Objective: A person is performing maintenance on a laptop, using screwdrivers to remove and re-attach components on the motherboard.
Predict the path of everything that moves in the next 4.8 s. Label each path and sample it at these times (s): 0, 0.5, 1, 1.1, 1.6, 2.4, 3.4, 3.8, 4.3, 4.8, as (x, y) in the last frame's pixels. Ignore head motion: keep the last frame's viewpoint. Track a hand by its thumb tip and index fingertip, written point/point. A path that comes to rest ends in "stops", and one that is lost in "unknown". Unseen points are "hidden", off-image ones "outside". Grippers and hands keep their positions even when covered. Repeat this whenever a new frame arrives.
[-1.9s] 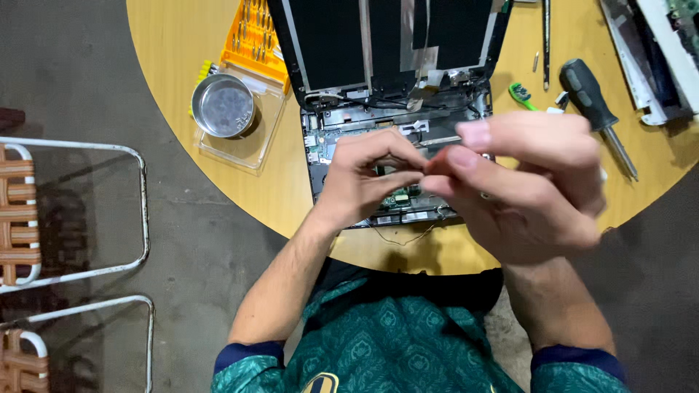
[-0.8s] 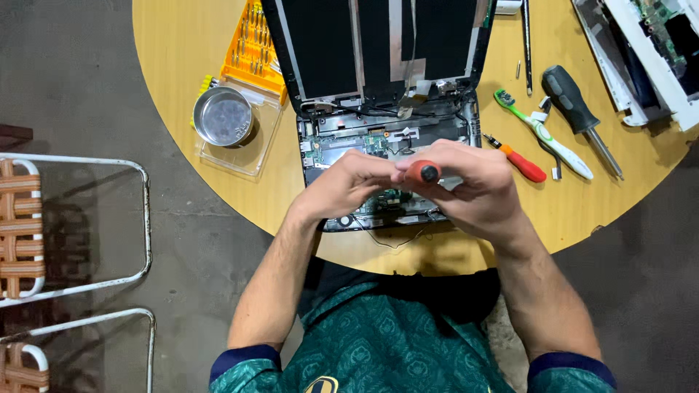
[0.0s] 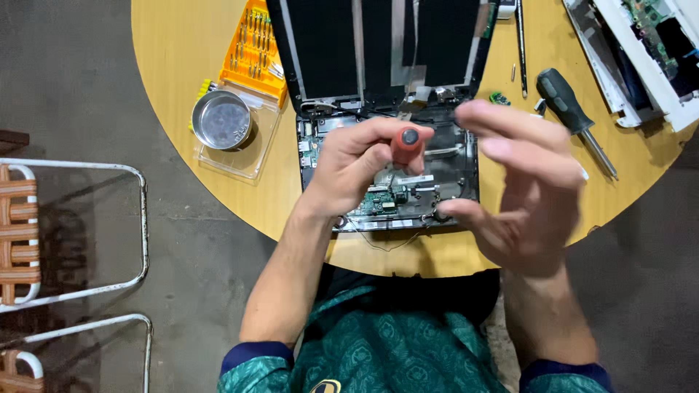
large red-handled screwdriver: (406, 144) (404, 176) (391, 200) (396, 199) (396, 209) (406, 210) (611, 162) (664, 176) (593, 142) (586, 142)
silver-wrapped cable with white connector: (442, 151) (442, 151) (442, 151) (442, 151) (442, 151) (442, 151) (442, 151) (442, 151) (442, 151) (419, 131)
left hand: (399, 157)/(428, 141) (408, 185)/(407, 174) (387, 191)/(396, 207) (387, 201)/(404, 196) (407, 180)/(396, 208) (396, 210)/(405, 218) (383, 240)/(383, 231) (405, 231)/(406, 227) (408, 227)/(397, 224) (341, 229)/(373, 217)
right hand: (436, 211)/(474, 146) (390, 192)/(419, 176) (390, 214)/(399, 210) (388, 212)/(406, 207) (401, 221)/(411, 218) (388, 235)/(413, 213) (630, 172)/(642, 159) (660, 181)/outside (616, 142)/(626, 159) (409, 168)/(413, 140)

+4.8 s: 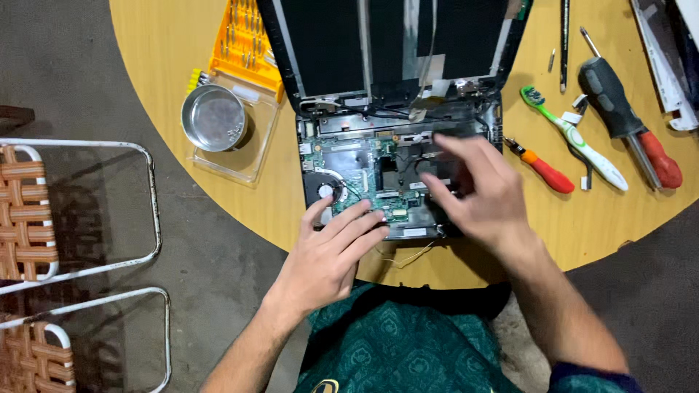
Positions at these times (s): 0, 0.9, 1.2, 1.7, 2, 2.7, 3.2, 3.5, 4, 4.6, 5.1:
silver-wrapped cable with white connector: (451, 158) (443, 157) (449, 152) (436, 151) (432, 151) (446, 151) (437, 150) (435, 150) (435, 150) (437, 149) (445, 149)
thin white speaker wire: (400, 263) (396, 224) (385, 218) (395, 256) stops
left hand: (353, 242)/(388, 230) (362, 216)/(352, 216) (351, 220)/(334, 229) (355, 210)/(351, 220) (357, 204)/(356, 205) (319, 165)/(310, 131) (322, 167)/(312, 133) (322, 168)/(313, 135) (322, 168)/(314, 137) (327, 170)/(318, 143) (319, 168)/(309, 135)
right hand: (430, 172)/(437, 142) (404, 161)/(399, 146) (409, 150)/(410, 132) (395, 144)/(389, 140) (391, 145)/(388, 141) (406, 148)/(406, 145) (390, 144)/(391, 142) (385, 143)/(386, 142) (384, 144)/(384, 142) (380, 144)/(381, 143) (405, 154)/(403, 144)

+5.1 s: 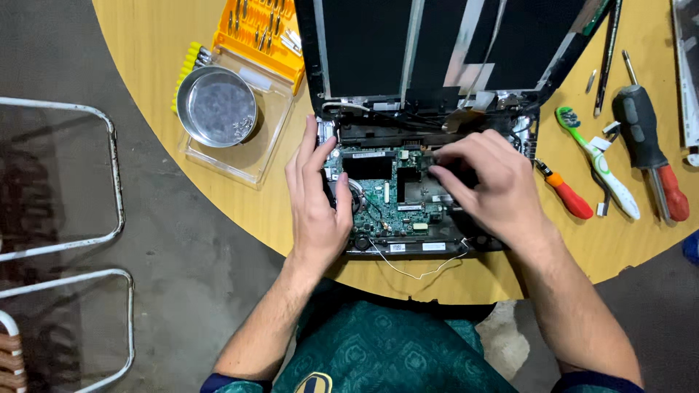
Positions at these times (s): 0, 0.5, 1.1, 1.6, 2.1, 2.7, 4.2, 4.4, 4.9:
left hand: (340, 176)/(336, 141) (340, 175)/(342, 145) (359, 173)/(387, 155) (393, 168)/(424, 153) (398, 168)/(427, 150) (399, 172)/(428, 154) (370, 197)/(386, 190) (371, 185)/(385, 177) (375, 227)/(385, 209)
right hand: (433, 168)/(435, 158) (438, 157)/(432, 160) (436, 167)/(430, 161) (441, 166)/(432, 158) (450, 169)/(435, 161) (439, 177)/(431, 166) (436, 162)/(434, 163) (432, 166)/(431, 162) (435, 198)/(439, 194)

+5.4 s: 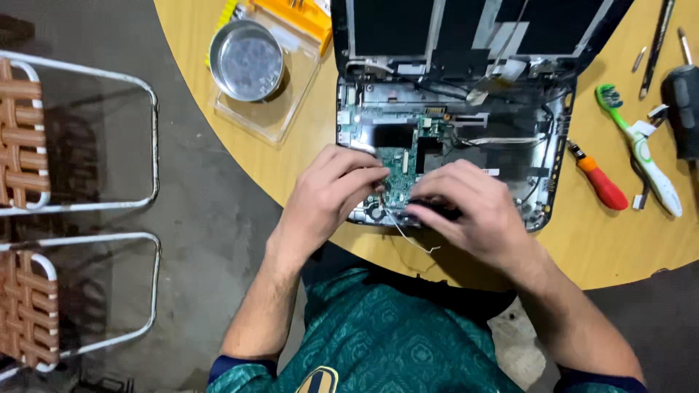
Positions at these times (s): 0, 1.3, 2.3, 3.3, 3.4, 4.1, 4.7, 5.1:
thin white speaker wire: (428, 251) (428, 251) (426, 247) (416, 248) (419, 247) (422, 249) (410, 246) (409, 248)
left hand: (379, 177)/(388, 172) (372, 180)/(376, 184) (383, 187)/(376, 195) (386, 173)/(395, 170) (389, 174)/(400, 173) (393, 200)/(394, 199) (398, 209)/(397, 201) (394, 210)/(396, 204)
right hand: (411, 207)/(414, 195) (415, 196)/(416, 195) (409, 196)/(413, 194) (399, 205)/(399, 203) (400, 207)/(400, 204) (404, 207)/(401, 202) (405, 210)/(407, 210) (402, 209)/(405, 210)

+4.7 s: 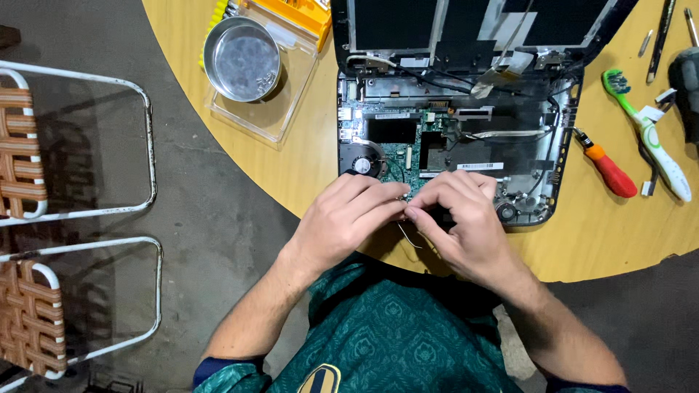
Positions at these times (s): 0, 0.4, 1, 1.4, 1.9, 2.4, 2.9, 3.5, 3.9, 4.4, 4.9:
thin white speaker wire: (417, 247) (416, 248) (426, 213) (440, 248) (448, 247) (444, 240) (450, 247) stops
left hand: (403, 209)/(402, 201) (399, 210)/(401, 203) (395, 195)/(395, 193) (392, 185)/(393, 191) (393, 189)/(397, 193) (405, 187)/(395, 193) (402, 195)/(402, 197) (413, 197)/(413, 195) stops
right hand: (410, 209)/(412, 210) (407, 209)/(410, 209) (456, 207)/(456, 202) (493, 202)/(501, 200) (526, 193)/(564, 162) (525, 198)/(557, 168) (515, 202)/(554, 167) (514, 209)/(555, 168) (513, 210)/(553, 170) stops

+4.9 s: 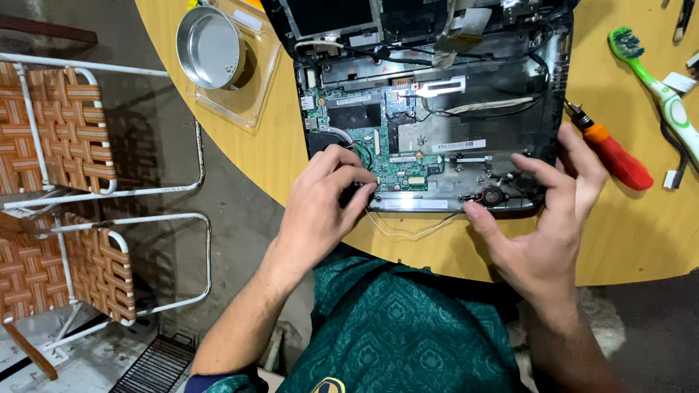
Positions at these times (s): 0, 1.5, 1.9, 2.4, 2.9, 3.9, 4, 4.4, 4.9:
left hand: (373, 185)/(372, 181) (354, 175)/(369, 175) (363, 172)/(365, 175) (368, 170)/(364, 174) (375, 173)/(366, 173) (355, 201)/(348, 181) (348, 197)/(341, 182) (336, 173)/(356, 146) (328, 174)/(348, 138)
right hand: (470, 203)/(518, 158) (470, 201)/(518, 159) (473, 200)/(519, 157) (469, 200)/(519, 157) (469, 196)/(520, 155) (446, 223)/(516, 152) (443, 223)/(513, 153) (443, 211)/(500, 157) (347, 235)/(365, 170)

